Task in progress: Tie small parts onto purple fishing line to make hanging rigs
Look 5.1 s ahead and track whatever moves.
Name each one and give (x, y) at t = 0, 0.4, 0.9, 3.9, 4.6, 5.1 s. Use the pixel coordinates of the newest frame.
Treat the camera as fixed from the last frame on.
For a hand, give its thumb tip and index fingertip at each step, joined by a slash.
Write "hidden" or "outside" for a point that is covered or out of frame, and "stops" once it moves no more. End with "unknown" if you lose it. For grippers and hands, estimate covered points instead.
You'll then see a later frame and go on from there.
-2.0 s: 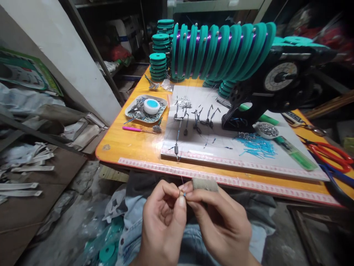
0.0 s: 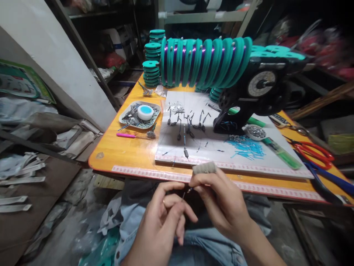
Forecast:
fishing line rig with dark sinker: (186, 153) (192, 130) (194, 128) (186, 149) (190, 143) (186, 133)
left hand: (185, 196)/(184, 193) (140, 146)/(141, 144) (172, 105)/(170, 99) (212, 187)/(221, 187) (231, 170)/(238, 165) (226, 168)/(233, 172)
right hand: (198, 186)/(190, 190) (205, 161)/(199, 162) (208, 162)/(199, 165) (238, 167)/(231, 164) (239, 167)/(235, 170) (237, 170)/(234, 175)

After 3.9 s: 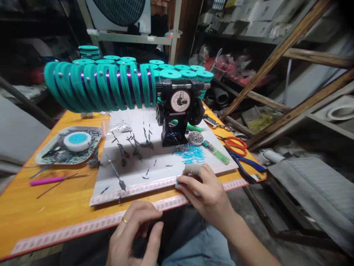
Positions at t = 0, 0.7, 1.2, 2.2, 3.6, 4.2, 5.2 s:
fishing line rig with dark sinker: (122, 185) (127, 175) (120, 165) (99, 197) (118, 188) (100, 195) (97, 190)
small metal swivel with blue sleeve: (177, 182) (175, 187) (174, 193) (145, 240) (153, 235) (150, 236) hidden
left hand: (156, 221)/(161, 221) (172, 193)/(176, 185) (165, 194)/(171, 197) (141, 234)/(148, 241) (145, 239)/(150, 240) (141, 240)/(147, 245) (144, 246)/(145, 229)
right hand: (181, 183)/(176, 181) (178, 187)/(176, 191) (175, 192)/(176, 196) (138, 247)/(136, 247) (157, 227)/(152, 230) (149, 233)/(148, 237) (147, 232)/(151, 233)

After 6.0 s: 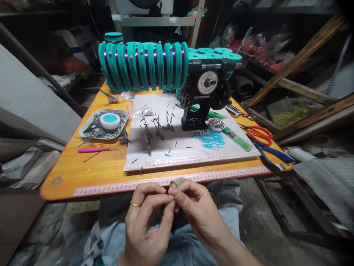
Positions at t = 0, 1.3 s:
right hand: (172, 193)/(175, 195) (170, 204)/(173, 200)

